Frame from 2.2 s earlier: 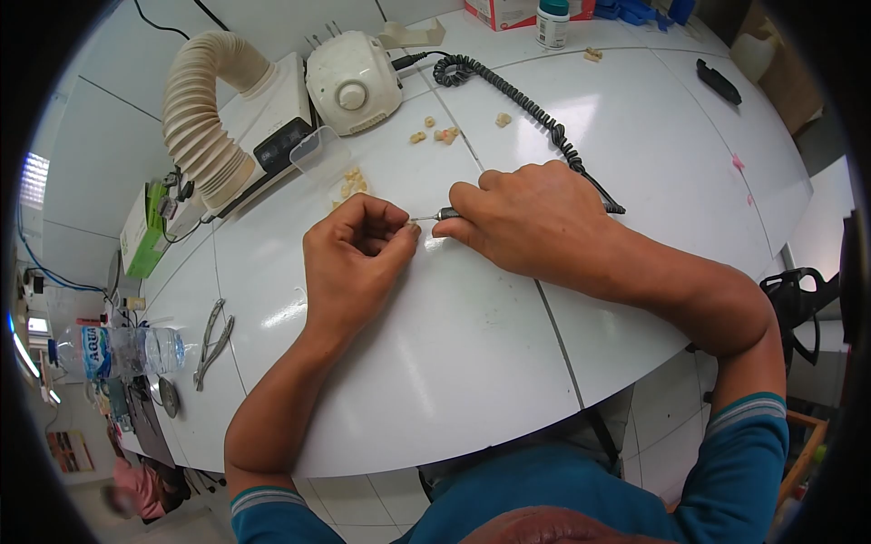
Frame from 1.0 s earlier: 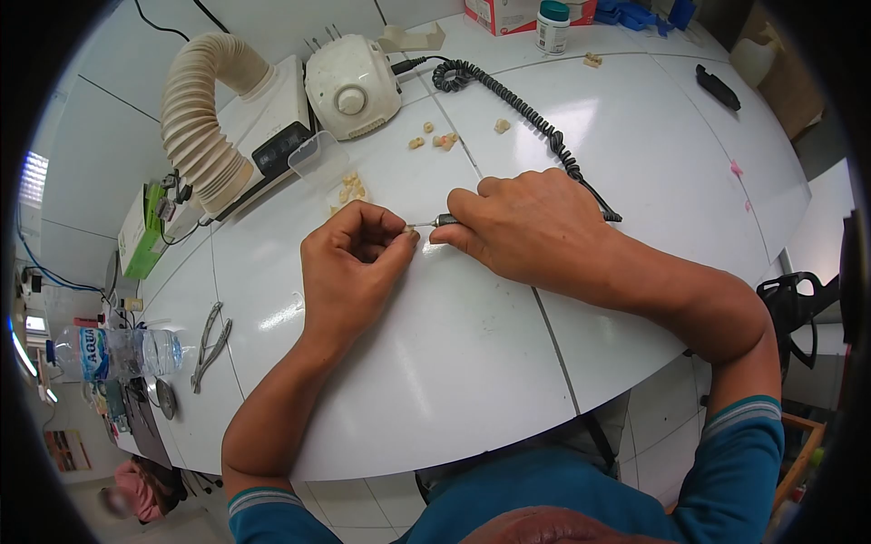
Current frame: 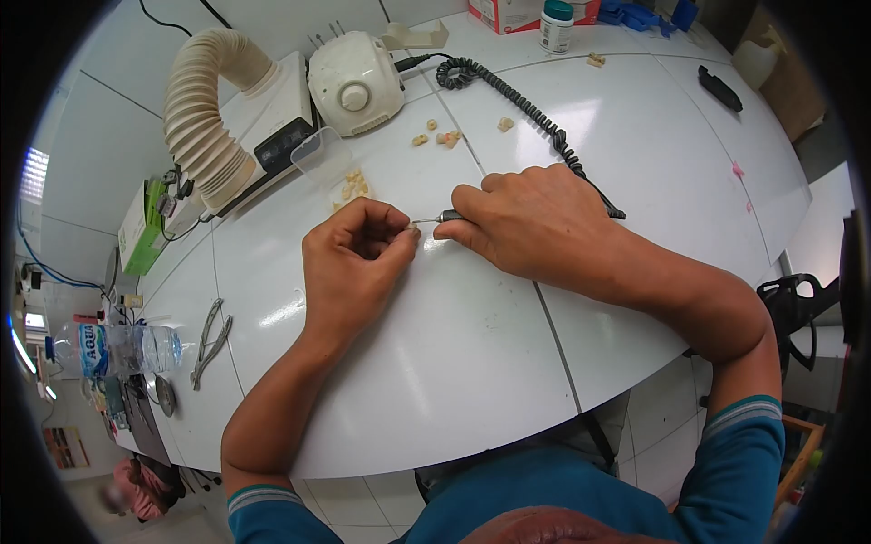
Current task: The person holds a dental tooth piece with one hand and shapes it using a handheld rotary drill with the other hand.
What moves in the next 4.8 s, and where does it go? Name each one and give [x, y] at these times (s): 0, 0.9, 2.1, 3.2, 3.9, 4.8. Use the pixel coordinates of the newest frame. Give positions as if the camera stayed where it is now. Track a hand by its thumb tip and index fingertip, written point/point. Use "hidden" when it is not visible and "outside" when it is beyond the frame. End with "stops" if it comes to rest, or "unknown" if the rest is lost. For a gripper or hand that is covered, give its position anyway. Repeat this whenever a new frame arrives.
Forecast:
right hand: [449, 234]/[487, 220] [446, 233]/[486, 221] [451, 238]/[469, 214] stops

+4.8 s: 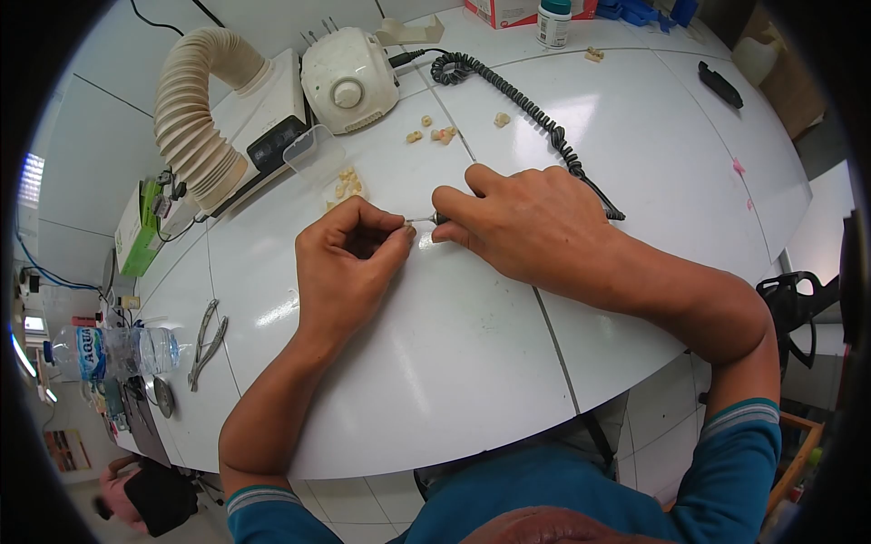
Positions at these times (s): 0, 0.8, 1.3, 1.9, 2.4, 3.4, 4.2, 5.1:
small ivory dental tooth piece: [408, 223] [406, 221] [402, 219] [401, 226] [402, 235] [406, 237] stops
black rotary drill handpiece with coiled cord: [440, 218] [441, 208] [459, 197] [485, 205] [485, 216] [457, 229] stops
left hand: [406, 232]/[397, 229] [404, 229]/[393, 221] [401, 230]/[394, 219] [407, 240]/[395, 221] [407, 250]/[393, 227] stops
right hand: [443, 238]/[465, 213] [443, 228]/[467, 203] [461, 215]/[472, 181] [494, 215]/[482, 196] [496, 231]/[474, 203] [467, 249]/[451, 214] stops

